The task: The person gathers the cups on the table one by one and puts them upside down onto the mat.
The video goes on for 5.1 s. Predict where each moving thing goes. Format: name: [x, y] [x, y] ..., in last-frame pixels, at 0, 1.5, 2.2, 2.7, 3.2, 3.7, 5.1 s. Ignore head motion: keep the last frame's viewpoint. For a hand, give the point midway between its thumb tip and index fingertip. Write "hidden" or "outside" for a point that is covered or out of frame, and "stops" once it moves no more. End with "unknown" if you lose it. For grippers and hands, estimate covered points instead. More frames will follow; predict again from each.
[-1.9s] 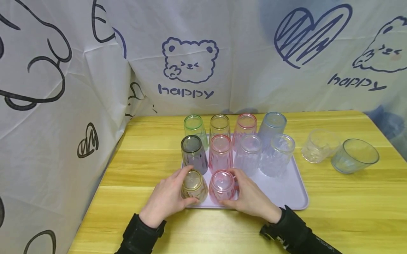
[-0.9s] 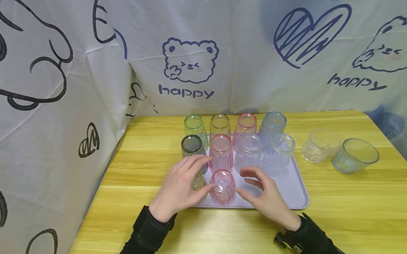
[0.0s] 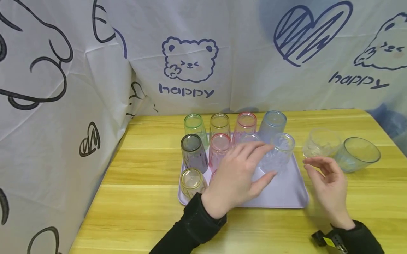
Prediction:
clear colorless cup: [321, 145] [321, 143] [321, 142] [322, 143] [330, 138] [330, 128] [264, 133]
left hand: [269, 159] [309, 154] [307, 152] [305, 151] [297, 150] [275, 143] [251, 136]
right hand: [301, 161] [325, 141] [317, 134] [314, 136] [322, 132] [325, 123] [273, 124]

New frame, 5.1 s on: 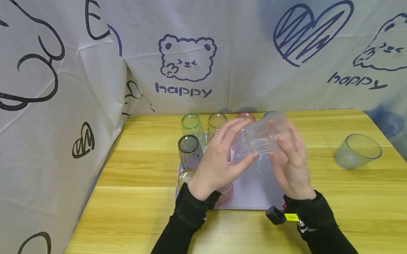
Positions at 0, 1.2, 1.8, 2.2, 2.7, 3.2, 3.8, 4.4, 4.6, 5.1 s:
clear colorless cup: [263, 135] [260, 138] [255, 140] [257, 140] [253, 145] [249, 147] [254, 147] [271, 153] [273, 157] [274, 174]
left hand: [250, 138] [251, 142] [248, 143] [246, 141] [242, 139] [245, 142] [246, 137] [229, 149] [226, 158] [219, 174]
right hand: [272, 125] [266, 127] [263, 128] [265, 128] [253, 142] [246, 144] [251, 144] [258, 149] [260, 154] [263, 170]

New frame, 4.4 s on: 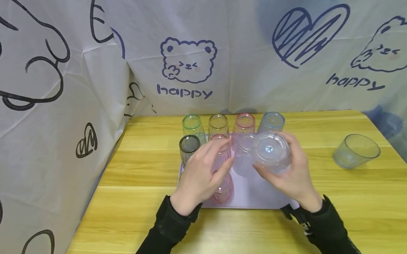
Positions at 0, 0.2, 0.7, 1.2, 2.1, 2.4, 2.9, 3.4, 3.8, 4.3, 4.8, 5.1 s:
clear colorless cup: [270, 152] [272, 155] [273, 172] [263, 185] [255, 188] stops
left hand: [229, 148] [226, 157] [219, 173] [216, 179] stops
right hand: [258, 148] [259, 153] [262, 169] [255, 179] [247, 182] [247, 183] [246, 182] [246, 180] [249, 182] stops

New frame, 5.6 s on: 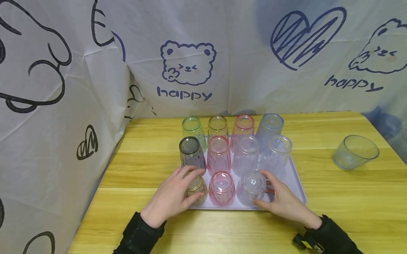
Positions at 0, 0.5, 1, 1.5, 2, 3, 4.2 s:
blue translucent cup: [355, 152] [355, 152] [355, 152] [355, 152] [355, 152] [355, 152] [345, 156]
left hand: [203, 179] [203, 177] [209, 170] [235, 161] [275, 159] [325, 160] [319, 161]
right hand: [251, 184] [253, 184] [266, 179] [290, 169] [344, 161] [366, 154] [342, 151]

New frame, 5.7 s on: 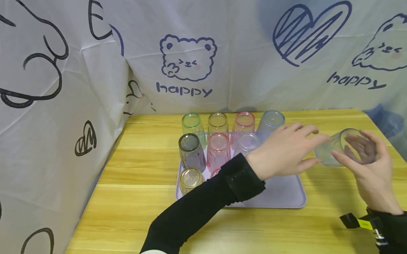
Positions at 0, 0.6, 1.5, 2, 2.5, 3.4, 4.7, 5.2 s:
blue translucent cup: [345, 148] [330, 135] [300, 132] [291, 134] [288, 134] [285, 142] [287, 143] [296, 151]
left hand: [316, 148] [302, 137] [278, 136] [278, 139] [275, 138] [271, 137] [264, 129] [246, 138]
right hand: [339, 142] [330, 128] unknown

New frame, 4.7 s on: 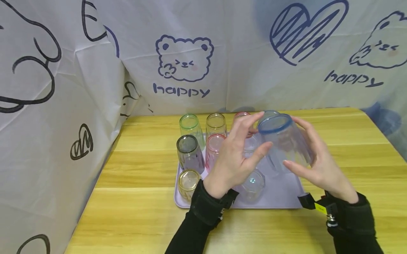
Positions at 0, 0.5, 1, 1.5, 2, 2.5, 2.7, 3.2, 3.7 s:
blue translucent cup: [285, 143] [295, 151] [297, 166] [290, 182] [286, 185] [281, 186] stops
left hand: [262, 130] [244, 139] [214, 156] [199, 167] [195, 171] [194, 173] [193, 174] [189, 176] [189, 177]
right hand: [280, 140] [289, 147] [292, 160] [288, 174] [283, 180] stops

